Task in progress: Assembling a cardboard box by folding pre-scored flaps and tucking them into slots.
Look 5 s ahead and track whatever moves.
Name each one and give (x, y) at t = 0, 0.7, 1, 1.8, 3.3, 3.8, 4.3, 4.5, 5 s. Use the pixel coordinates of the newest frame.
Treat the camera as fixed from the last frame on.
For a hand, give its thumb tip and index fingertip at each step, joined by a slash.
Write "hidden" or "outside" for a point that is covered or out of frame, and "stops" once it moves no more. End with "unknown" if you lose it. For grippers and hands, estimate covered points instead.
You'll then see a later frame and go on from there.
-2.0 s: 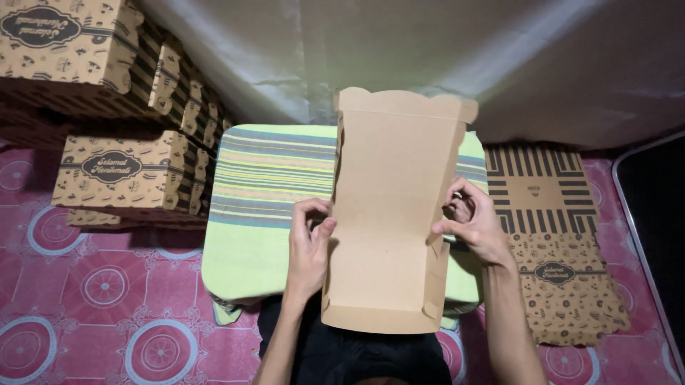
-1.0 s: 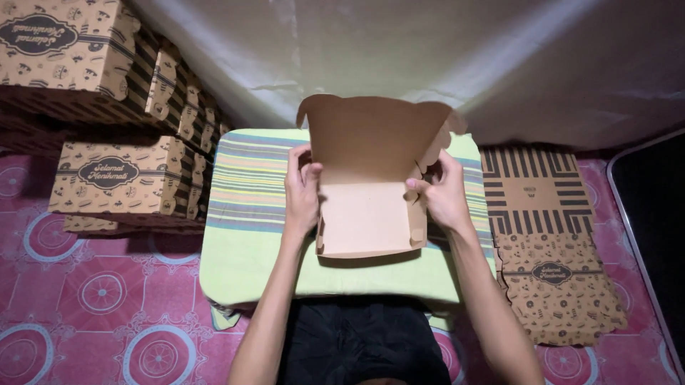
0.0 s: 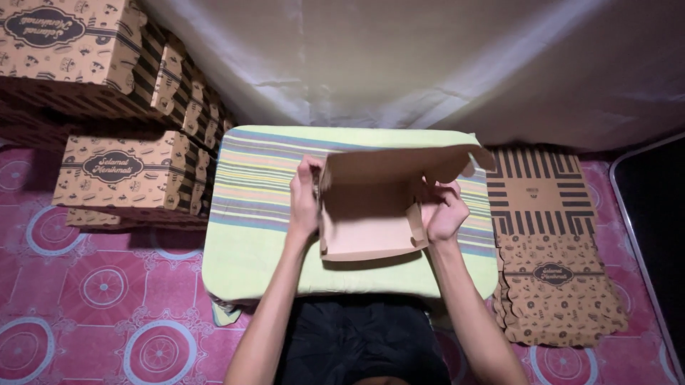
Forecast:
brown printed cardboard box with scalloped lid: (375, 199) (371, 190) (372, 197) (376, 209) (378, 207) (370, 190) (369, 189) stops
left hand: (304, 166)/(332, 176) (338, 197)/(338, 184) (341, 200)/(337, 188) (340, 200)/(328, 179) (342, 196)/(334, 180) (349, 206)/(348, 192) (395, 199)/(417, 177) (397, 195)/(413, 178) (401, 189)/(410, 182)
right hand: (438, 196)/(440, 185) (427, 191)/(426, 170) (430, 192)/(433, 169) (419, 190)/(428, 171) (420, 208)/(427, 180) (415, 189)/(420, 169) (419, 192)/(423, 175) (416, 192)/(420, 176) (415, 194)/(419, 179)

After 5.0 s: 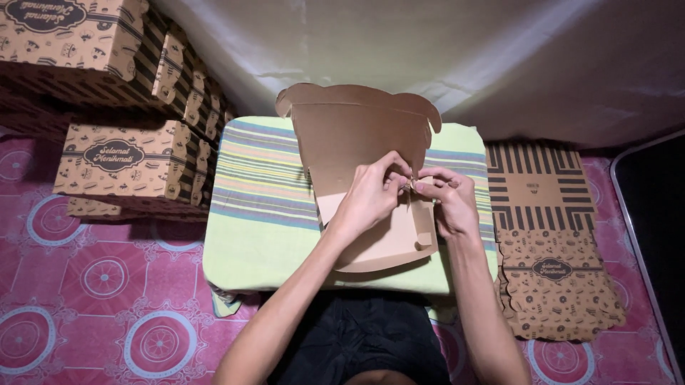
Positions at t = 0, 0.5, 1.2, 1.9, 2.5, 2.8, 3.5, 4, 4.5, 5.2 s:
left hand: (401, 181)/(411, 174) (404, 182)/(411, 176) (406, 188)/(412, 181) (405, 184)/(414, 179) (398, 181)/(395, 166) stops

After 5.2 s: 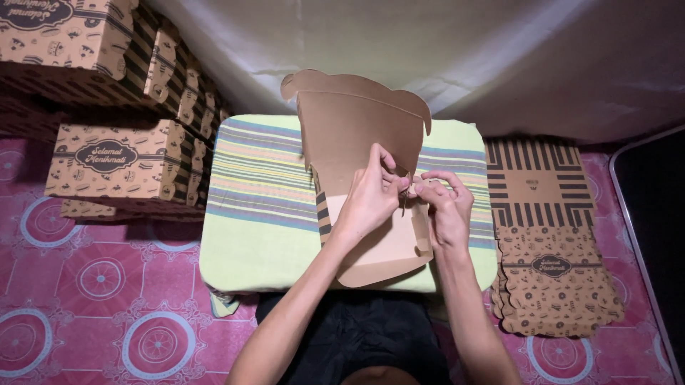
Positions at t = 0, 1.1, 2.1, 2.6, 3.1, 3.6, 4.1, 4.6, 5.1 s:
brown printed cardboard box with scalloped lid: (366, 180) (366, 180) (373, 185) (373, 184) (375, 185) (374, 184) (393, 173) (389, 180) (387, 179)
left hand: (404, 180)/(392, 167) (397, 189)/(394, 172) (399, 191)/(407, 185) (400, 188)/(408, 183) (397, 189)/(412, 180) (396, 188)/(412, 179) (342, 186)/(336, 168) (324, 175)/(332, 162) (310, 176)/(331, 156)
right hand: (418, 189)/(426, 174) (402, 194)/(413, 173) (412, 193)/(419, 196) (413, 197)/(416, 197) (410, 194)/(421, 178) (412, 188)/(416, 183) (435, 182)/(437, 185) (471, 217)/(445, 162) (464, 183)/(458, 187)

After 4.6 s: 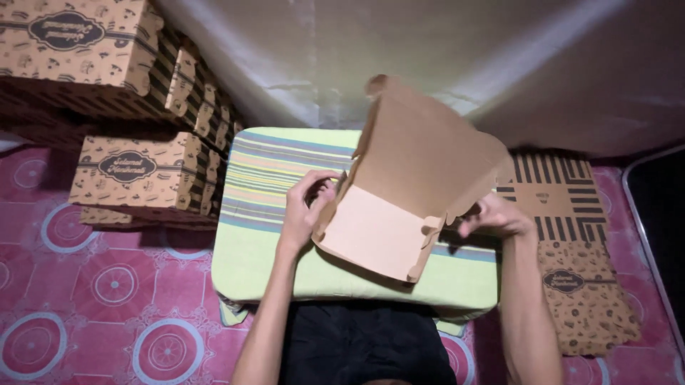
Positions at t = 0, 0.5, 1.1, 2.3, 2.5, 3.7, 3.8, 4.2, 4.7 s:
brown printed cardboard box with scalloped lid: (398, 192) (395, 190) (399, 220) (383, 187) (395, 179) (400, 188) (401, 191) stops
left hand: (333, 187)/(341, 174) (319, 188)/(341, 169) (336, 196)/(338, 186) (318, 190)/(319, 183) (330, 198)/(326, 186) (336, 202)/(322, 198) (337, 203)/(323, 198) stops
right hand: (480, 229)/(453, 173) (473, 195)/(467, 198) (462, 249)/(454, 247) (511, 155)/(544, 148) (368, 226)/(358, 214) (347, 203)/(343, 203) stops

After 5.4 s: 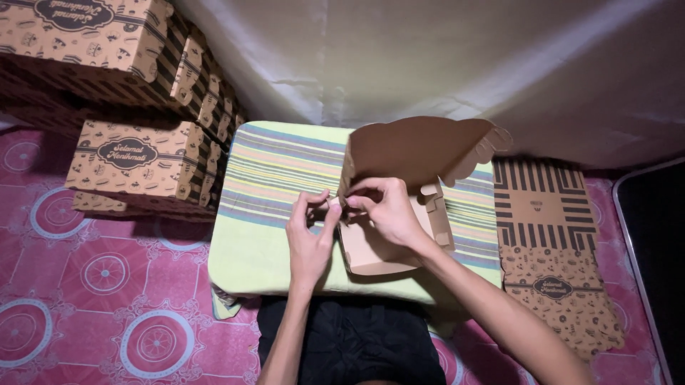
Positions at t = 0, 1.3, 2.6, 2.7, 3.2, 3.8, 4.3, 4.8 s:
left hand: (338, 200)/(331, 200) (348, 220)/(340, 181) (342, 223)/(341, 214) (347, 224)/(343, 211) (346, 228)/(344, 208) (345, 229)/(344, 214) (342, 226)/(343, 214) (339, 216)/(342, 206)
right hand: (350, 201)/(347, 197) (356, 205)/(351, 206) (347, 216)/(354, 217) (348, 218)/(353, 216) (341, 220)/(352, 218) (346, 221)/(353, 219) (345, 220)/(354, 223) (392, 215)/(390, 217)

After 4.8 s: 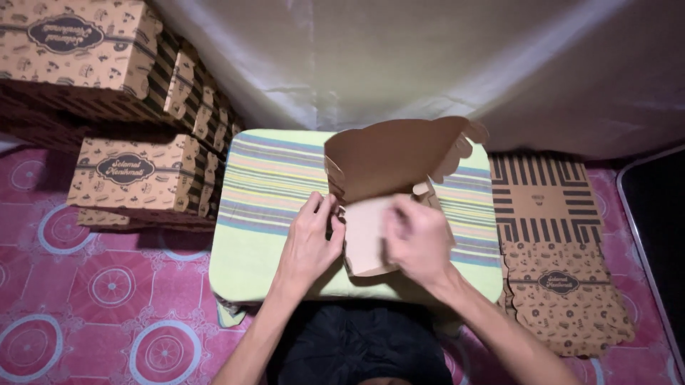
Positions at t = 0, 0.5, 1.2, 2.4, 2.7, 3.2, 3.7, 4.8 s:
brown printed cardboard box with scalloped lid: (390, 195) (387, 198) (389, 196) (392, 219) (391, 207) (394, 202) (393, 223) (395, 234)
left hand: (336, 219)/(338, 209) (337, 208)/(325, 185) (331, 189)/(338, 171) (327, 211)/(340, 186) (311, 198)/(331, 177) (318, 195)/(335, 170) (331, 218)/(342, 194) (334, 241)/(351, 218)
right hand: (389, 217)/(387, 218) (418, 200)/(424, 181) (432, 198)/(429, 188) (452, 201)/(451, 177) (460, 191)/(459, 169) (471, 169)/(460, 178) (455, 206)/(449, 186) (449, 239)/(440, 220)

